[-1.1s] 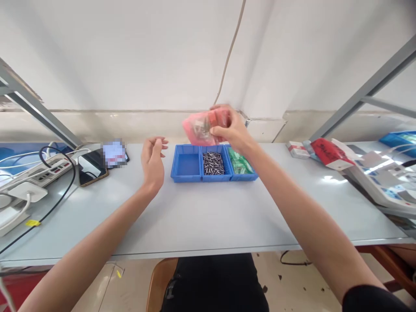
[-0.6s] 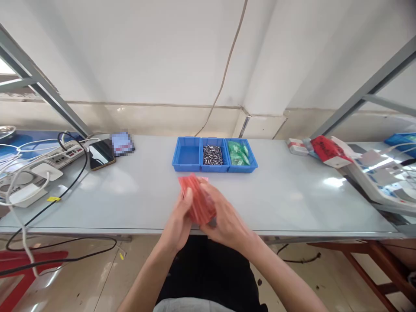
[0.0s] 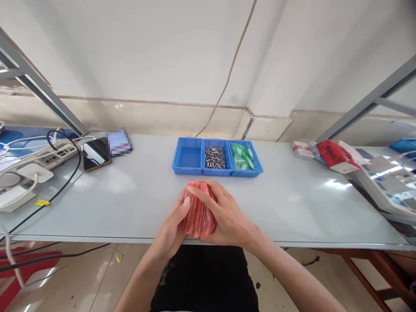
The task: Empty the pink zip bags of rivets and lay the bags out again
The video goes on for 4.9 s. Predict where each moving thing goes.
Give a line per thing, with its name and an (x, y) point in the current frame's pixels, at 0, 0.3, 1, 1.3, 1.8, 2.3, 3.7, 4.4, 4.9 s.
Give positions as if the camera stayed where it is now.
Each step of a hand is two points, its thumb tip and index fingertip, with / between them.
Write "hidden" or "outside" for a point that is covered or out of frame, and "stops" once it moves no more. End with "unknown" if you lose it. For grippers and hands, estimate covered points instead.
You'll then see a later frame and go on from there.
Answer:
bunch of pink zip bags: (199, 211) (196, 205) (192, 204) (195, 201) (196, 201) (195, 203) (209, 203) stops
left hand: (191, 198)/(197, 185) (183, 197)/(181, 183) (178, 223)/(185, 206) (180, 224)/(184, 203) (179, 222)/(186, 205) (185, 225)/(191, 206) (208, 223)/(212, 207) (211, 221)/(214, 208) (222, 225)/(223, 210)
right hand: (194, 233)/(188, 191) (203, 227)/(192, 196) (203, 222)/(192, 197) (207, 220)/(197, 194) (210, 220)/(197, 194) (208, 222)/(196, 195) (224, 226)/(214, 188) (232, 224)/(219, 190) (236, 228)/(226, 192)

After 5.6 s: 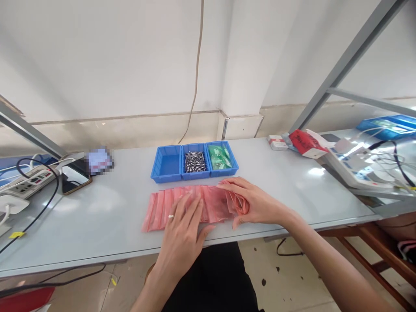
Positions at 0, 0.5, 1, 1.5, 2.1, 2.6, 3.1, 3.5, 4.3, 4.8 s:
bunch of pink zip bags: (197, 205) (198, 203) (201, 204) (200, 205) (197, 200) (195, 197) (202, 195) (195, 196) stops
left hand: (211, 224)/(204, 201) (219, 224)/(223, 207) (229, 222)/(230, 207) (227, 222)/(233, 207) (202, 212)/(204, 198) (192, 218)/(195, 200) (161, 216)/(166, 205) (166, 216)/(168, 200) (196, 212)/(201, 200) (179, 212)/(185, 201)
right hand: (230, 227)/(217, 188) (239, 227)/(226, 185) (244, 228)/(235, 180) (251, 220)/(240, 199) (231, 210)/(222, 194) (224, 208)/(217, 190) (179, 218)/(178, 201) (199, 211)/(192, 193) (237, 205)/(232, 191) (215, 206)/(207, 195)

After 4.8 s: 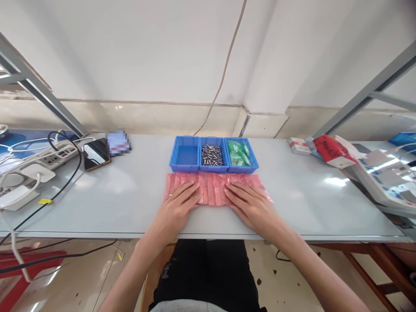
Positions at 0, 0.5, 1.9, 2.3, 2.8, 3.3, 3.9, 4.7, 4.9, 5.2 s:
handful of metal rivets: hidden hidden hidden (207, 155) (210, 149) (218, 137) (196, 166) (199, 166) stops
left hand: (196, 204)/(202, 194) (193, 206)/(197, 187) (199, 144)/(199, 147) (201, 170)/(204, 163) (188, 155)/(192, 154) (188, 157)/(192, 154) (185, 163)/(188, 158) (181, 156)/(184, 161) stops
right hand: (231, 203)/(224, 191) (229, 204)/(220, 191) (213, 163)/(207, 154) (210, 164)/(205, 153) (211, 155)/(207, 150) (217, 146)/(212, 141) (202, 172)/(194, 170) (206, 169)/(198, 173) (206, 167)/(200, 171) (204, 166)/(198, 171)

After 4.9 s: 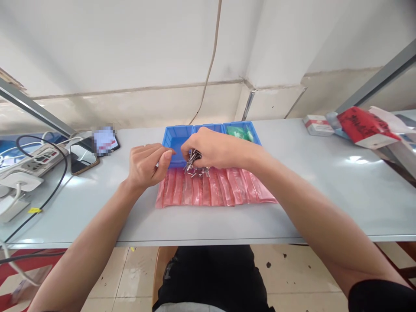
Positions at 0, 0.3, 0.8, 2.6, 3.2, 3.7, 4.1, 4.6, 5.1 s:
handful of metal rivets: (193, 159) (193, 161) (190, 166) hidden (208, 173) stops
left hand: (168, 153)/(174, 157) (169, 153)/(173, 159) (164, 149)/(171, 155) (165, 150)/(171, 155) (183, 157)/(188, 153) (193, 164)/(198, 155) (193, 164)/(198, 156) stops

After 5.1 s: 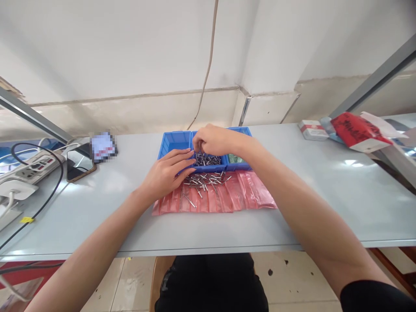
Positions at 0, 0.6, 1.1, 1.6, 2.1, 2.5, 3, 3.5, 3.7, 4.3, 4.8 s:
handful of metal rivets: (200, 149) (203, 147) (199, 154) (198, 150) (198, 144) (183, 174) (203, 168) hidden hidden hidden hidden
left hand: (193, 169)/(198, 161) (193, 169)/(198, 161) (194, 169)/(198, 161) (191, 168)/(196, 158) (165, 154)/(177, 154) (168, 155)/(179, 157) (169, 156)/(178, 158) (181, 161)/(186, 159) (184, 162)/(189, 160) (185, 164)/(191, 161) (192, 170)/(197, 161)
right hand: (207, 146)/(200, 151) (206, 152)/(204, 153) (203, 163)/(202, 156) unknown

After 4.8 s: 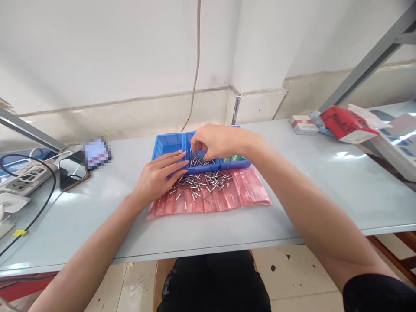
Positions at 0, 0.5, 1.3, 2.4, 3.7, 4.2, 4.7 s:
handful of metal rivets: (201, 160) (196, 158) (200, 146) (202, 166) (207, 180) stops
left hand: (185, 171)/(190, 162) (185, 171)/(189, 162) (172, 164)/(180, 158) (175, 164)/(180, 163) (180, 167)/(185, 162) (184, 170)/(187, 161) (184, 170)/(188, 162)
right hand: (209, 159)/(197, 158) (205, 160)/(193, 157) (207, 155)/(199, 153) (211, 170)/(206, 172) (208, 162)/(198, 167) (205, 149)/(203, 153) (208, 153)/(204, 160)

